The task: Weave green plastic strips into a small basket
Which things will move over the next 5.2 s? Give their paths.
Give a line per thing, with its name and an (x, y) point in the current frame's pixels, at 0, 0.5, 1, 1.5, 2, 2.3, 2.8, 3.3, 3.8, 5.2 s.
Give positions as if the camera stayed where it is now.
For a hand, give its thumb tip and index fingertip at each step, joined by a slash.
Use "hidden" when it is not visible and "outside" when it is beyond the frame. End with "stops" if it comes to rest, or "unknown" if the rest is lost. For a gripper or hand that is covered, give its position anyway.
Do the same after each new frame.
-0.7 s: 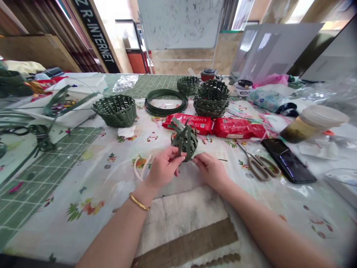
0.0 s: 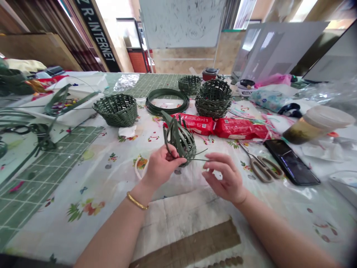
unfinished green woven basket with loose strip ends: (182, 144) (185, 145) (191, 145) (191, 148) (190, 146) (193, 148) (192, 147) (190, 146) (193, 149) (193, 164)
left hand: (186, 159)/(177, 158) (187, 163)/(183, 161) (192, 171)/(192, 172) (192, 175)/(193, 180) (192, 166)/(193, 164) (193, 172)/(191, 168) (196, 164)/(194, 165) (194, 164)/(193, 164) (194, 172)/(195, 171) (199, 182)/(187, 148)
right hand: (204, 173)/(202, 167) (199, 158)/(195, 157) (195, 167)/(189, 161) (193, 169)/(197, 170) (198, 167)/(192, 159) (194, 174)/(191, 165) (199, 164)/(201, 171) (201, 157)/(199, 160) (209, 152)/(202, 163) (210, 153)/(209, 155)

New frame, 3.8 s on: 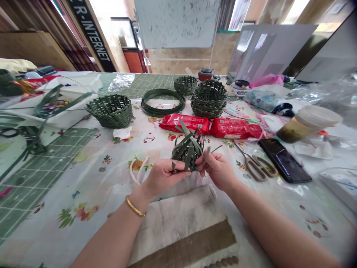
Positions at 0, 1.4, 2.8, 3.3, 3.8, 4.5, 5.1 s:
unfinished green woven basket with loose strip ends: (187, 150) (188, 165) (186, 157) (185, 158) (189, 145) stops
left hand: (189, 173)/(190, 172) (194, 183)/(182, 149) (190, 180)/(177, 144) (188, 183)/(178, 145) (184, 163)/(175, 145) (179, 163)/(182, 158) (183, 166)/(185, 150)
right hand: (204, 152)/(197, 164) (205, 153)/(204, 155) (206, 159)/(204, 159) (207, 157)/(204, 159) (195, 168)/(190, 167) (198, 165)/(196, 166) (197, 167)/(195, 167)

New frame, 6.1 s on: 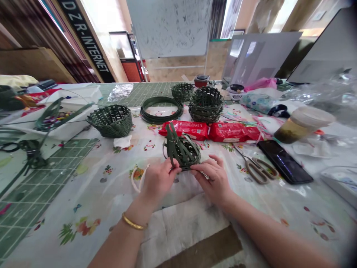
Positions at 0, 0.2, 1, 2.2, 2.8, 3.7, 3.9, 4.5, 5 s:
unfinished green woven basket with loose strip ends: (184, 150) (183, 151) (190, 164) (197, 165) (197, 182) (197, 185) (198, 186) (189, 196) (195, 182)
left hand: (178, 166)/(176, 167) (179, 166)/(177, 168) (190, 183)/(190, 185) (193, 187)/(193, 191) (186, 173)/(184, 174) (192, 183)/(194, 184) (189, 179)/(191, 184) (182, 170)/(180, 157) (191, 209)/(192, 166)
right hand: (194, 171)/(191, 170) (193, 169)/(193, 166) (199, 183)/(199, 189) (198, 175)/(194, 172) (206, 163)/(203, 165) (206, 179)/(204, 181) (205, 179)/(211, 190) (195, 179)/(208, 191) (203, 166)/(211, 178)

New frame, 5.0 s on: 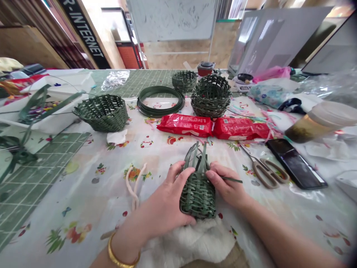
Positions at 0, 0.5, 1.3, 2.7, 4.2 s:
unfinished green woven basket with loose strip ends: (198, 189) (193, 170) (194, 169) (195, 169) (193, 171)
left hand: (192, 219)/(195, 171) (188, 191)/(189, 160) (187, 185)/(188, 160) (192, 193)/(187, 158) (206, 202)/(185, 159)
right hand: (208, 171)/(217, 184) (222, 164)/(223, 159) (190, 183)/(200, 162) (201, 191)/(202, 157) (193, 190)/(206, 162)

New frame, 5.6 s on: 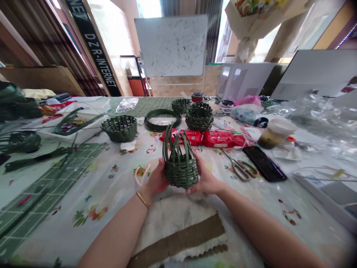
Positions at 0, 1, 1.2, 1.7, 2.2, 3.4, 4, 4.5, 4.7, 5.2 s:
unfinished green woven basket with loose strip ends: (181, 165) (182, 164) (178, 159) (182, 159) (177, 156) (180, 154) (179, 157) (179, 154) (179, 154) (178, 149)
left hand: (162, 158)/(180, 158) (169, 156)/(182, 158) (170, 157)/(177, 153) (175, 164)/(178, 155) (176, 163)/(172, 152) (172, 162)/(173, 160) (176, 168)/(177, 166) (176, 164)/(176, 165) stops
right hand: (187, 194)/(191, 150) (187, 185)/(191, 150) (189, 180)/(192, 148) (197, 177)/(187, 151) (192, 172)/(189, 148) (189, 165)/(190, 152) (188, 168)/(189, 153) (192, 166)/(191, 164) (190, 167)/(187, 163) (185, 164)/(180, 161)

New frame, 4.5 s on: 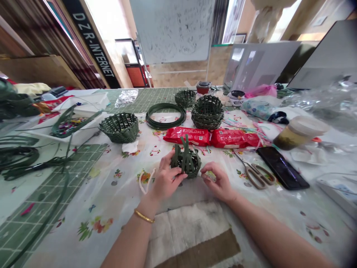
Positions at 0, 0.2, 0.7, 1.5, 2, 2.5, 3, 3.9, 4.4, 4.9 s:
left hand: (184, 173)/(184, 174) (185, 174)/(185, 175) (186, 171)/(186, 172) (186, 173)/(187, 172) (187, 172)/(185, 174) (189, 171)/(187, 174) (184, 168)/(184, 169) (187, 174)/(187, 170) (191, 172)/(188, 173) (192, 175)/(193, 168)
right hand: (202, 176)/(201, 173) (200, 178)/(197, 172) (195, 177)/(190, 174) (195, 176)/(189, 172) (195, 178)/(193, 179) (195, 176)/(198, 172) (200, 170)/(197, 169) (195, 172)/(201, 184) (197, 175)/(204, 185) (198, 175)/(202, 183)

